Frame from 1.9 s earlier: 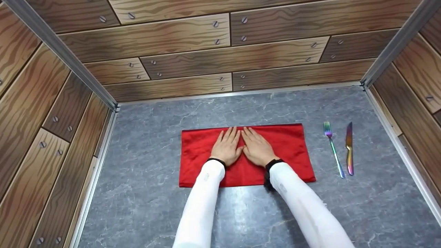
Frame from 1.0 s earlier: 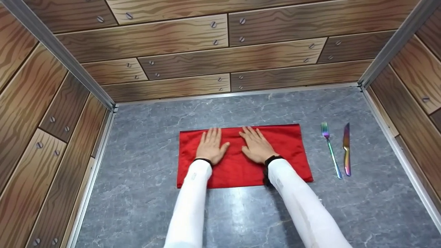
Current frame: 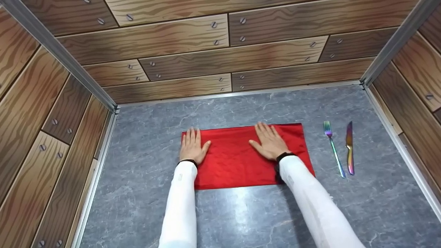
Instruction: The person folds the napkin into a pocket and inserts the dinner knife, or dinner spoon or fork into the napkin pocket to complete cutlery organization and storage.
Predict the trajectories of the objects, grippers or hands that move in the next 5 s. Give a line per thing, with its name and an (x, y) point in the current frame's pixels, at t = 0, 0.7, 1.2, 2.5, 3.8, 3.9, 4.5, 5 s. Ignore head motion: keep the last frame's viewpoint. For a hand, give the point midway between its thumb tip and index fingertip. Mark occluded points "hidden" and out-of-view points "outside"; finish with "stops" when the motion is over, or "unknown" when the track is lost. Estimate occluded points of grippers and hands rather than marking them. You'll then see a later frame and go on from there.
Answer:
right hand: (259, 136) (281, 132) (282, 131) (288, 126) (304, 124) (304, 123) (301, 121) (301, 121)

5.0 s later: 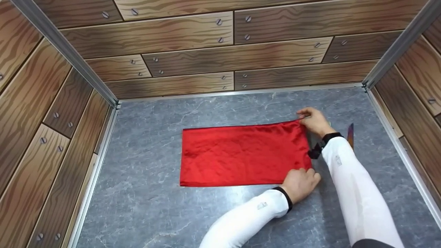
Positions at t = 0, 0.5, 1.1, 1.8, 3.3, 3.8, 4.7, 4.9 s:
red cloth napkin: (245, 154) (245, 155) (245, 156) (249, 157) (257, 171) (253, 174) stops
left hand: (314, 180) (313, 181) (310, 181) (314, 171) (241, 179) (231, 191) (224, 197) (223, 197)
right hand: (302, 121) (301, 123) (303, 127) (309, 123) (241, 134) (235, 139) stops

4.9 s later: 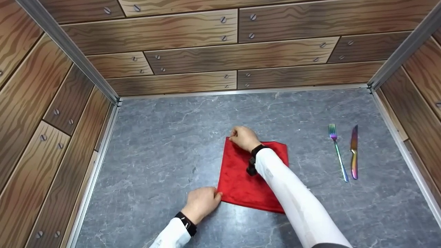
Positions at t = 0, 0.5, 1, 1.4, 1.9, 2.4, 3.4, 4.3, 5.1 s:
red cloth napkin: (253, 176) (252, 177) (252, 177) (255, 175) (251, 160) (247, 156) stops
left hand: (225, 198) (238, 168) unknown
right hand: (237, 141) (237, 142) (238, 141) (263, 142) (274, 128) (260, 142) (264, 138) (259, 141) (267, 157)

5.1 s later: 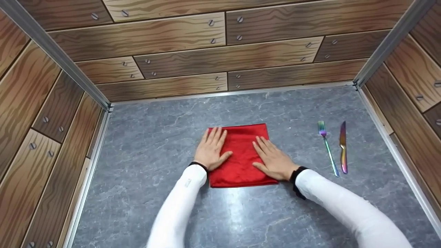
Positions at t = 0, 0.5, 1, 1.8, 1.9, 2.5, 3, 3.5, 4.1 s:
left hand: (236, 146) (241, 167) (241, 168) unknown

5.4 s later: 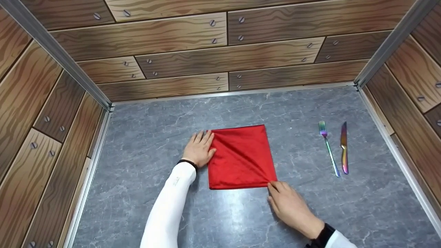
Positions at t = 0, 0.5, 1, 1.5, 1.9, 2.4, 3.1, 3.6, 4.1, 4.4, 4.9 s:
left hand: (221, 145) (221, 145) (218, 147) (212, 163) (212, 179) (222, 188) (225, 188) (224, 187) (224, 184) (223, 184) (233, 175)
right hand: (272, 191) (272, 191) (276, 184) (283, 162) (278, 145) (268, 136) (265, 134) (265, 134) (265, 132) (265, 132) (277, 143)

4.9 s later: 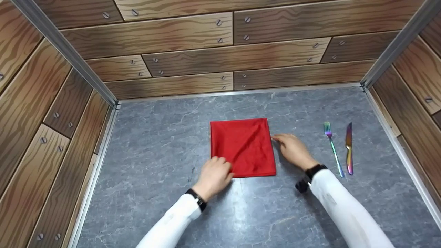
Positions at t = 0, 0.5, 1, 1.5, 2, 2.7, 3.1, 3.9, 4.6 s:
left hand: (237, 174) (274, 173) (276, 171) (275, 170) (277, 172) (259, 150) (238, 134) (224, 134) (222, 133)
right hand: (281, 143) (290, 166) (293, 170) (292, 169) (292, 169) (274, 173) (268, 180) (267, 179) unknown

